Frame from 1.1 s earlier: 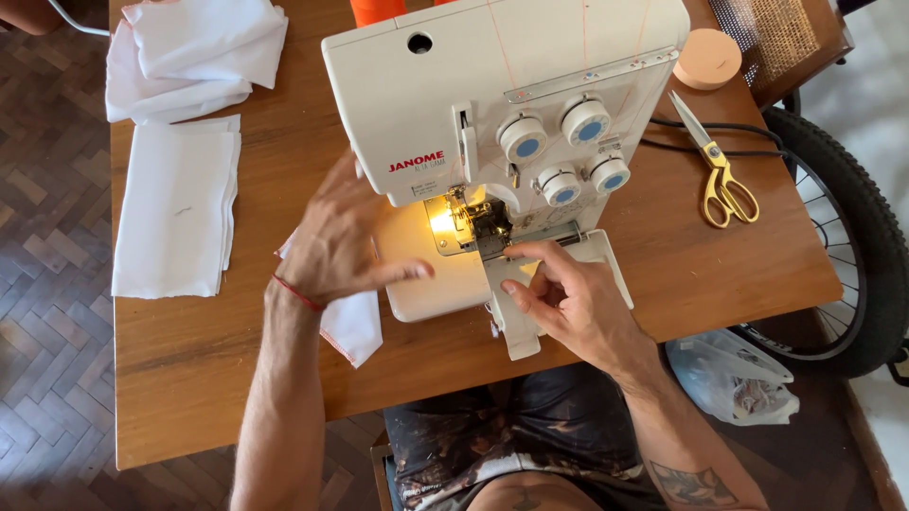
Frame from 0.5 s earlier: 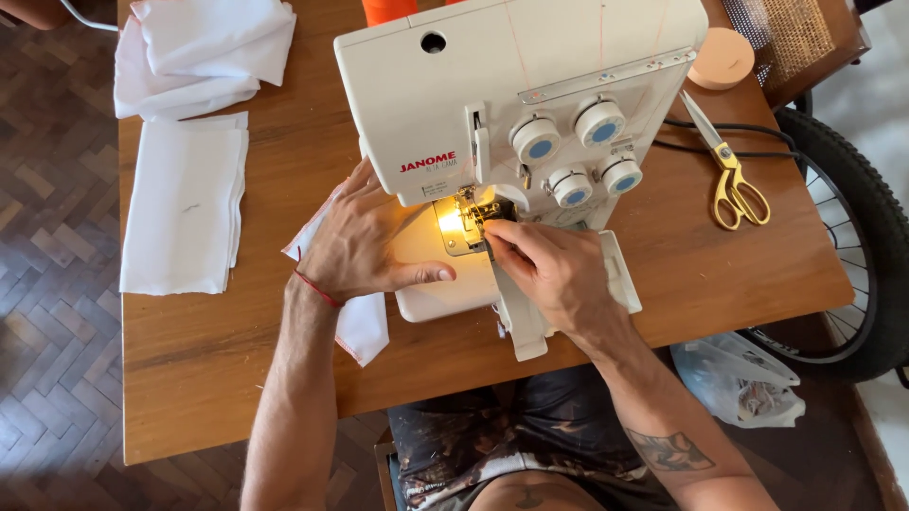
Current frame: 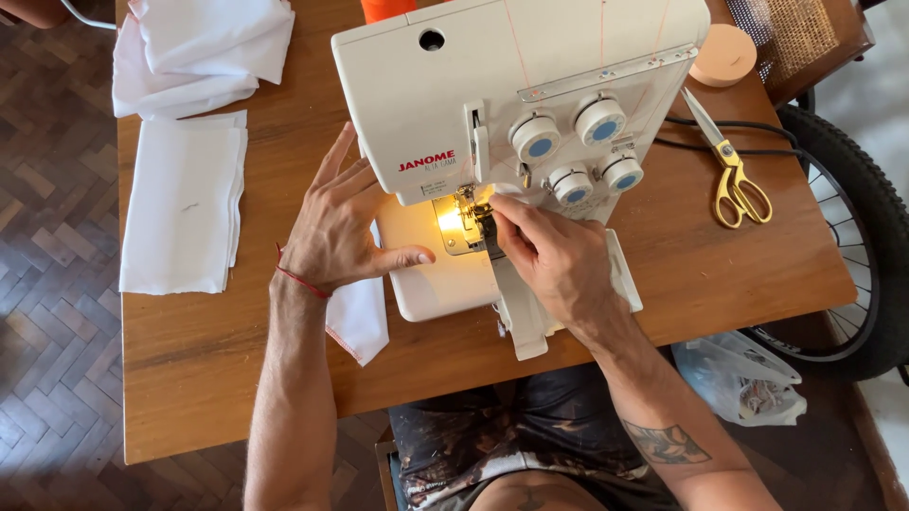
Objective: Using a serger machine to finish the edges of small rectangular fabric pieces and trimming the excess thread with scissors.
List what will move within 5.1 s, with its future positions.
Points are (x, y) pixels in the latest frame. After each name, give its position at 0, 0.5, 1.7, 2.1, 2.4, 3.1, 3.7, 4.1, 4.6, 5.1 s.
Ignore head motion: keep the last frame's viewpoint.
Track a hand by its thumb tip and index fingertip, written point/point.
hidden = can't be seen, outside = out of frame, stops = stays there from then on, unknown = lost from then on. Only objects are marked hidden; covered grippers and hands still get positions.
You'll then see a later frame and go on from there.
white hinged serger front cover: (562, 295) (562, 295) (562, 295) (562, 295) (562, 295) (562, 295) (562, 295) (562, 295) (565, 298) (578, 281)
left hand: (440, 261)/(418, 185) (433, 246)/(403, 174) (458, 260)/(462, 167) (411, 163)/(394, 152) (384, 123)/(379, 139) (386, 117)/(372, 149) (404, 140)/(400, 161) (400, 211)/(388, 203) (337, 252)/(326, 230) (344, 303)/(308, 264)
right hand: (504, 208)/(489, 202) (504, 224)/(478, 201) (506, 236)/(481, 199) (509, 226)/(481, 208) (508, 226)/(477, 201) (499, 233)/(471, 198) (512, 234)/(478, 195) (560, 257)/(518, 206) (596, 325)/(602, 284) (629, 295)/(642, 260)

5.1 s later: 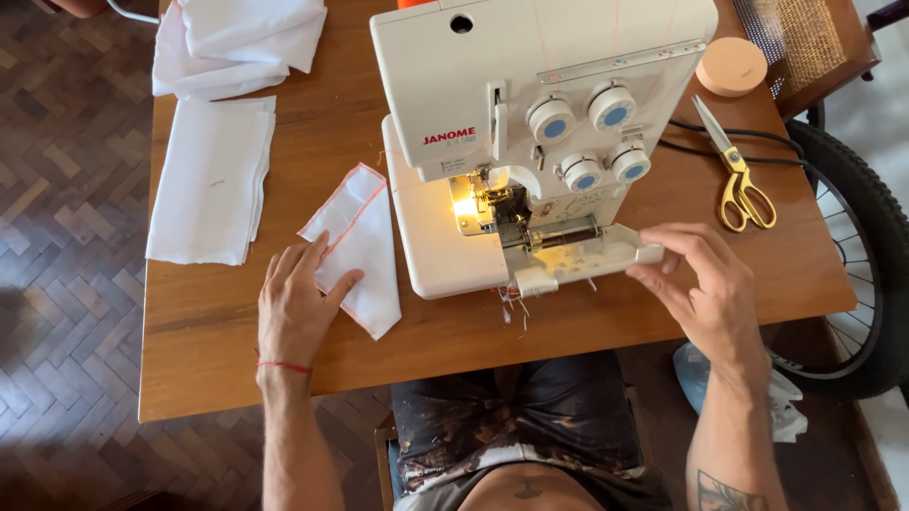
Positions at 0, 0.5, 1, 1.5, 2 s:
white fabric piece with orange stitched edges: (358, 248) (343, 244) (311, 232) (231, 256) (78, 421)
white hinged serger front cover: (582, 260) (580, 258) (572, 221) (566, 222) (558, 233)
left hand: (356, 274)/(325, 235) (327, 253)/(310, 230) (299, 232)/(292, 222) (151, 243)/(143, 228) (110, 272)/(149, 250)
right hand: (631, 276)/(644, 242) (630, 271)/(648, 238) (622, 214)/(641, 184) (615, 208)/(654, 186) (341, 400)/(324, 334)

